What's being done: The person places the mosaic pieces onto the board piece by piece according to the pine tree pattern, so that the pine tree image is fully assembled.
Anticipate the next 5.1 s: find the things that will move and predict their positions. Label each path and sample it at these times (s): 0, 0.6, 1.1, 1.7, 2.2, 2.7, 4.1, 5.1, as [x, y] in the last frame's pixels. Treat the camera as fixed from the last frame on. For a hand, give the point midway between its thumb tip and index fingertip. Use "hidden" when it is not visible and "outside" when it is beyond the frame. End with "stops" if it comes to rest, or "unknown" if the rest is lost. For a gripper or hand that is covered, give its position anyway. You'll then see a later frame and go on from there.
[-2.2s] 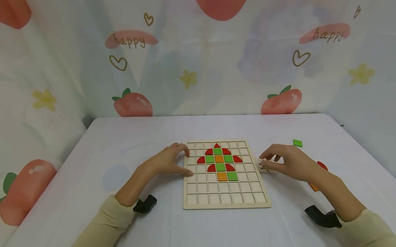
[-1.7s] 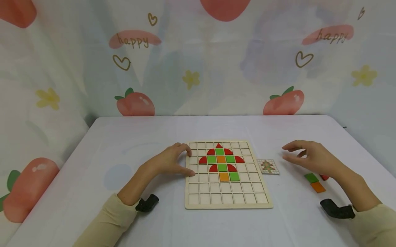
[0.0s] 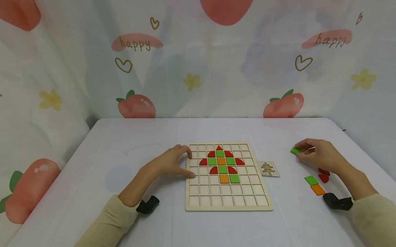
green square tile: [295, 150] [286, 152] [273, 153] [258, 158] [246, 166] [230, 174] [213, 179] [214, 179]
right hand: [301, 152] [294, 154] [281, 156] [265, 161] [253, 169] [239, 176] [223, 184] [259, 177]

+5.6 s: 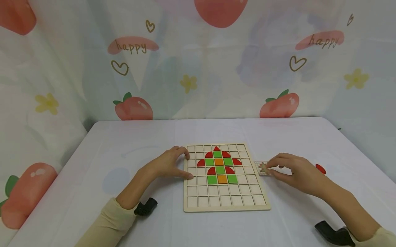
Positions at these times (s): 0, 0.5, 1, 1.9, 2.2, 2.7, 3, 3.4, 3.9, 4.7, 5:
green square tile: [308, 178] [308, 178] [308, 178] [308, 178] [307, 179] [305, 178] [300, 176] [296, 175] [284, 175] [262, 178] [252, 181]
right hand: [276, 172] [295, 170] [314, 171] [323, 179] [318, 179] [315, 179] [309, 178] [303, 178] [293, 177] [272, 182] [260, 184]

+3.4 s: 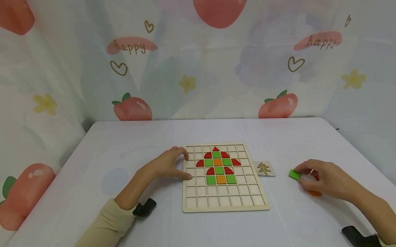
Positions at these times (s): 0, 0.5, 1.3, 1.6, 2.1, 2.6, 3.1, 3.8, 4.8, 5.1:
green square tile: [295, 175] [283, 175] [261, 178] [251, 181] [235, 189] [228, 192] [223, 190] stops
right hand: [302, 178] [292, 177] [270, 182] [259, 184] [245, 191] [239, 194] [234, 192] [244, 190] [280, 186] [294, 187]

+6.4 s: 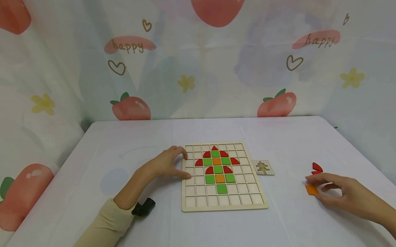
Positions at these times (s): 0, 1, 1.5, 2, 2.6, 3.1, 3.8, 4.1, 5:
orange square tile: [312, 190] [308, 192] [300, 190] [284, 189] [269, 189] [254, 190] [235, 198] [229, 199] [223, 200]
right hand: [318, 188] [313, 189] [306, 188] [292, 189] [277, 189] [261, 190] [240, 199] [235, 200] [233, 202]

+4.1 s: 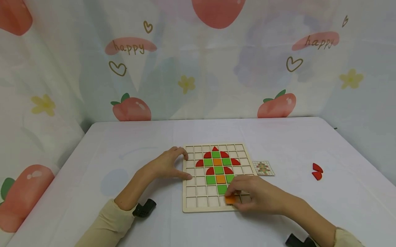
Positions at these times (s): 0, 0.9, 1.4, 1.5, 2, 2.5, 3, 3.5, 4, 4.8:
right hand: [236, 201] [234, 202] [251, 185] [255, 182] [277, 166] [298, 164] [316, 167] stops

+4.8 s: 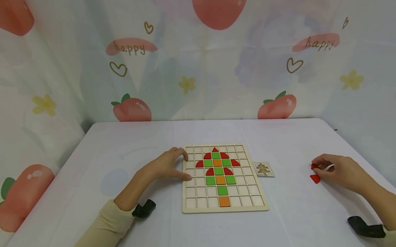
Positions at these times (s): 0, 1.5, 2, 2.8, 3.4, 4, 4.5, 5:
red quarter-circle tile: [314, 166] [287, 168] [275, 172] [249, 179] [239, 180] stops
right hand: [318, 169] [293, 171] [281, 175] [254, 182] [247, 184] [252, 178] [280, 160] [299, 161]

